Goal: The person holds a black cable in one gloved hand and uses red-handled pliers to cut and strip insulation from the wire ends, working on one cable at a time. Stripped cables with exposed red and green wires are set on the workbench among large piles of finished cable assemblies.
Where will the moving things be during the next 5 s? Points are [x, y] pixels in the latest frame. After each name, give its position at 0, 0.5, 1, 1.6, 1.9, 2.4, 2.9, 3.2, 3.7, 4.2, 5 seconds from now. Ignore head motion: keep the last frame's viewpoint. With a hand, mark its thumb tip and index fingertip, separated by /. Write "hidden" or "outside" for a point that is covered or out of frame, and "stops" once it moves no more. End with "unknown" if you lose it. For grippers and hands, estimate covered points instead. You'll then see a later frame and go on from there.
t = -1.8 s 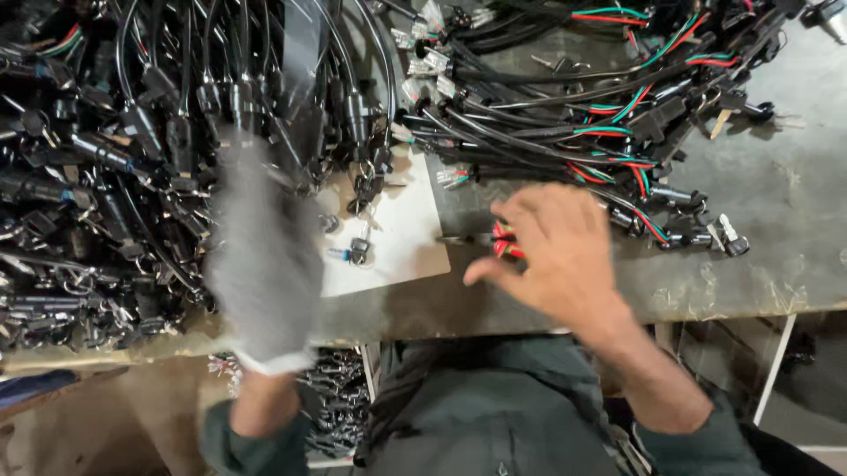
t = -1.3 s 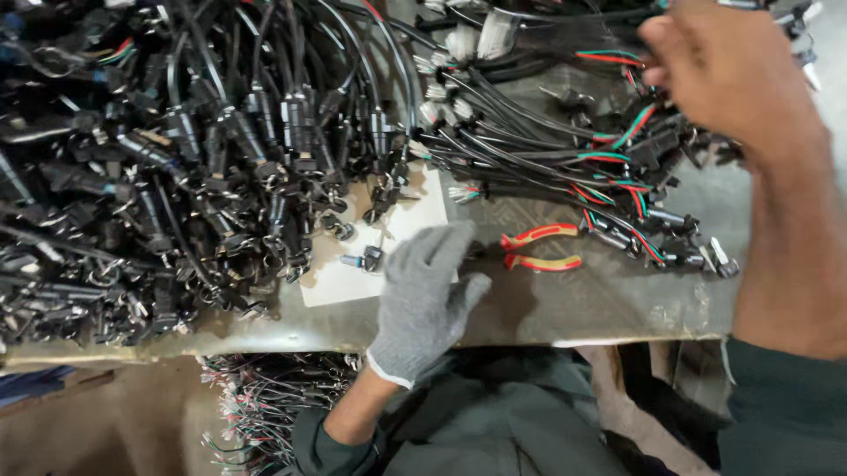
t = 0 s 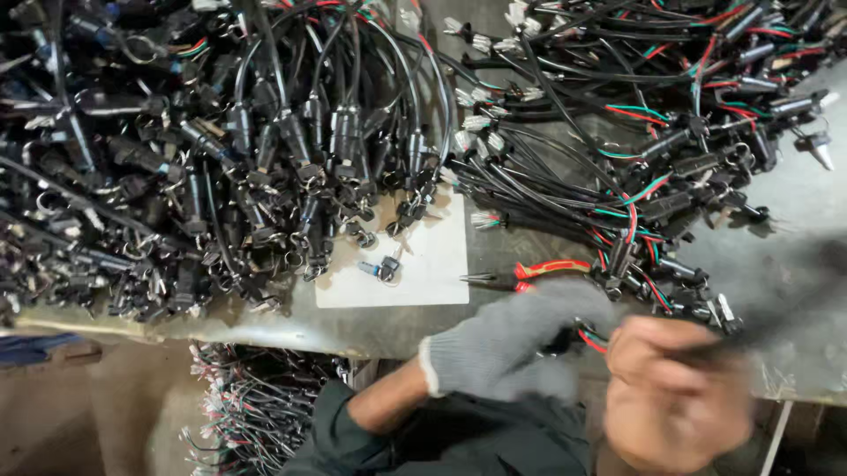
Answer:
red-handled pliers: [527, 276] [527, 276] [527, 276] [527, 276] [527, 276] [527, 276] [527, 276] [527, 276] [527, 276] [527, 276] [574, 317]
black cable with key switch: [688, 354] [480, 330] [617, 390] [535, 211] [437, 298] [400, 268] [415, 259] [446, 226] [420, 340] [497, 198] [577, 250]
left hand: [562, 374]/[576, 303] [406, 272]/[447, 256] [613, 470]/[620, 423] [506, 299]/[529, 281] [513, 329]/[514, 299] [514, 335]/[501, 275] [504, 318]/[500, 274] [512, 321]/[495, 263] [508, 393]/[520, 370] [520, 316]/[538, 281] [473, 320]/[497, 299]
right hand: [620, 355]/[609, 322] [499, 351]/[501, 336] [718, 389]/[641, 412] [544, 310]/[527, 288] [538, 325]/[541, 292] [555, 337]/[540, 297] [526, 325]/[528, 293] [526, 321]/[520, 310] [518, 389]/[490, 373] [532, 312]/[534, 288] [516, 310]/[517, 297]

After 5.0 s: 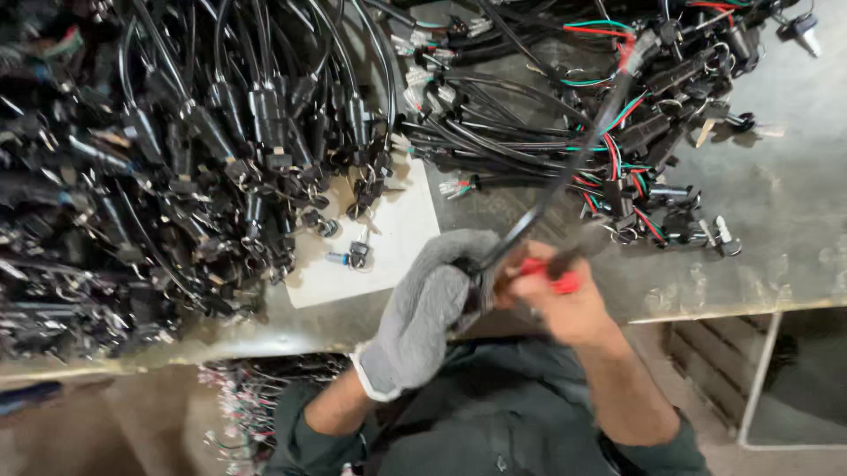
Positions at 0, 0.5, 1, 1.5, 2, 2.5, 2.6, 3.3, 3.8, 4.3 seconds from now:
red-handled pliers: [556, 270] [522, 271] [515, 271] [505, 290] [500, 294] [512, 280] [504, 250] [526, 227] stops
black cable with key switch: [549, 196] [550, 217] [538, 172] [541, 163] [593, 236] [559, 182] [496, 170] [199, 30] stops
black cable with key switch: hidden hidden hidden hidden hidden hidden hidden [631, 96] [581, 211] [443, 310]
left hand: [451, 293]/[474, 264] [466, 328]/[461, 246] [476, 308]/[460, 245] [459, 299]/[461, 235] [492, 346]/[501, 272] [477, 306]/[462, 241] [443, 277]/[420, 217] [511, 269]/[512, 209] [533, 306]/[531, 269] [415, 276]/[448, 259]
right hand: [497, 269]/[496, 255] [493, 271]/[509, 255] [485, 277]/[507, 259] [491, 302]/[508, 276] [459, 279]/[502, 272] [482, 271]/[508, 251] [475, 263]/[510, 225] [689, 90]/[705, 88] [614, 242]/[577, 240] [481, 338]/[490, 326]

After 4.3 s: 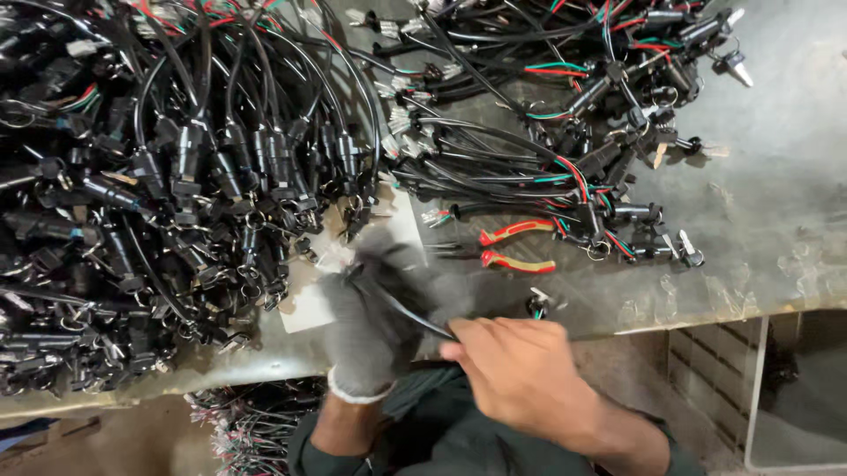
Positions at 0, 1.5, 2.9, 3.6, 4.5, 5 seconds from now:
red-handled pliers: [500, 246] [500, 246] [500, 246] [500, 246] [531, 290] [505, 284]
black cable with key switch: [426, 324] [369, 296] [390, 267] [416, 245] [520, 199] [547, 217]
left hand: [399, 293]/[430, 278] [460, 311]/[453, 272] [478, 320]/[482, 285] [481, 318]/[488, 301] [450, 296]/[472, 277] [466, 328]/[457, 257]
right hand: [462, 348]/[469, 337] [491, 302]/[478, 266] [479, 318]/[473, 314] [487, 330]/[467, 306] [501, 304]/[493, 268] [476, 277]/[501, 261]

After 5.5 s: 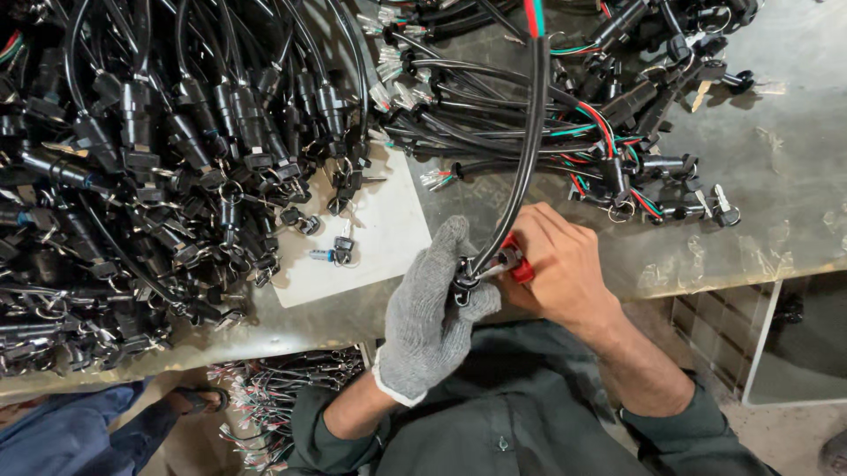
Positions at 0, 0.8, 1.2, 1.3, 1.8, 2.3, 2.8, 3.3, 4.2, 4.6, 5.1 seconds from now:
red-handled pliers: [511, 260] [514, 265] [517, 270] [502, 247] [513, 214] stops
black cable with key switch: [531, 152] [556, 174] [571, 171] [556, 164] [299, 15] stops
black cable with key switch: hidden hidden hidden hidden [568, 94] [594, 213] [440, 333] [519, 381] [343, 219] [340, 239] [425, 144]
left hand: [483, 294]/[453, 227] [488, 314]/[486, 236] [485, 309]/[486, 237] [470, 283]/[461, 225] [436, 237]/[414, 174] [528, 307]/[523, 277] [450, 336]/[460, 314] [502, 358]/[506, 325] [458, 260]/[467, 239] [472, 279]/[438, 212] [469, 274]/[449, 220]
right hand: [501, 266]/[510, 237] [497, 271]/[508, 247] [494, 274]/[502, 243] [489, 261]/[502, 224] [568, 113]/[592, 101] [594, 221]/[558, 226] [458, 351]/[461, 330] [608, 424]/[540, 388] [499, 259]/[486, 218] [505, 268]/[488, 234] [501, 254]/[489, 228]

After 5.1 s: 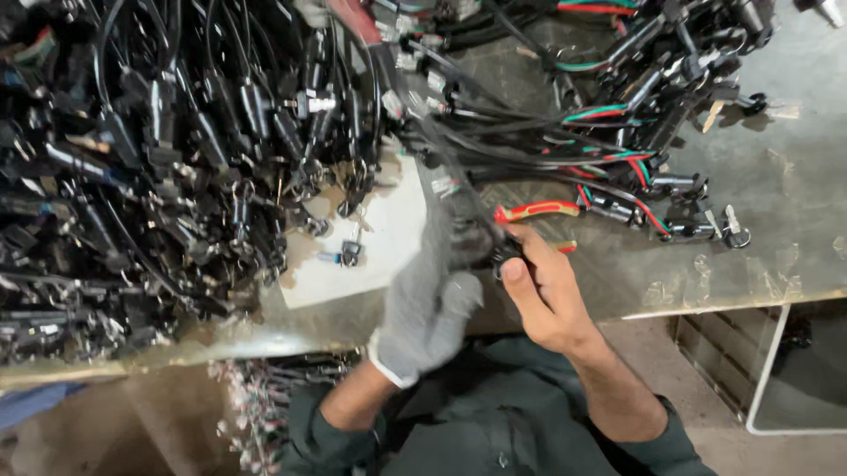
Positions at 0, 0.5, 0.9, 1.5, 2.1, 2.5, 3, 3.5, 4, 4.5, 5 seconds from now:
red-handled pliers: [521, 221] [521, 221] [521, 221] [509, 229] [518, 258] [513, 260] [512, 270] [509, 281] [508, 271] [515, 230] [515, 230]
black cable with key switch: [437, 152] [384, 205] [426, 192] [485, 143] [540, 167] [554, 208] [541, 156] [544, 159] [576, 193] hidden hidden
black cable with key switch: hidden hidden hidden hidden hidden hidden hidden hidden hidden [555, 126] [610, 70]
left hand: [474, 282]/[456, 229] [492, 301]/[503, 255] [491, 303]/[494, 297] [445, 260]/[459, 243] [451, 318]/[432, 271] [461, 307]/[453, 232] [477, 303]/[453, 240] [455, 303]/[452, 235] [470, 319]/[470, 247] [277, 182]/[145, 119] [507, 297]/[508, 246]
right hand: [506, 264]/[496, 237] [488, 283]/[476, 265] [490, 311]/[464, 283] [494, 254]/[521, 213] [525, 258]/[504, 217] [482, 257]/[512, 245] [504, 278]/[516, 253] [496, 288]/[516, 265] [479, 275]/[500, 254] [580, 131]/[587, 100] [577, 114]/[615, 79]

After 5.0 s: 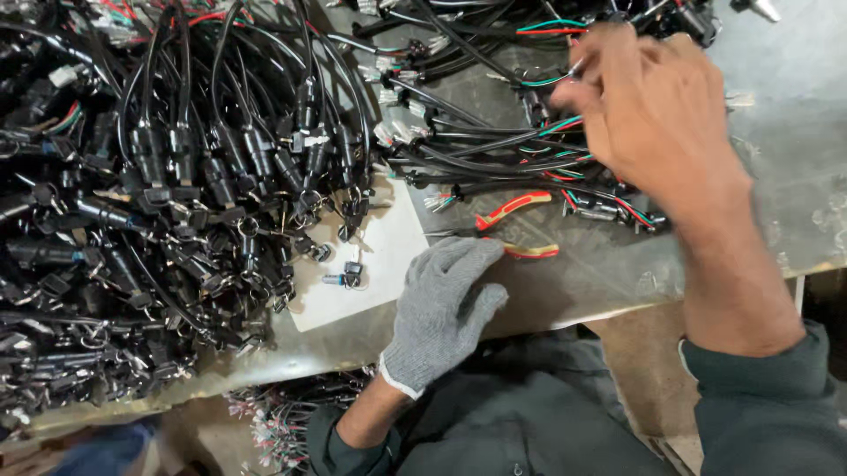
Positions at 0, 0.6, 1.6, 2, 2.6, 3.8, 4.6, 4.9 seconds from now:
black cable with key switch: [569, 79] [703, 79] [424, 248] [585, 282] [362, 211] [351, 216] [375, 220] [360, 342]
left hand: [503, 296]/[497, 247] [502, 295]/[485, 236] [440, 264]/[458, 238] [556, 331]/[537, 280] [452, 267]/[463, 251] [463, 271]/[443, 225] [475, 297]/[482, 260] [481, 350]/[491, 315]
right hand: [545, 121]/[575, 86] [649, 163]/[651, 146] [495, 270]/[507, 272] [718, 247]/[630, 303] [490, 274]/[470, 245] [477, 279]/[475, 246] [486, 286]/[467, 274] [502, 342]/[462, 315]

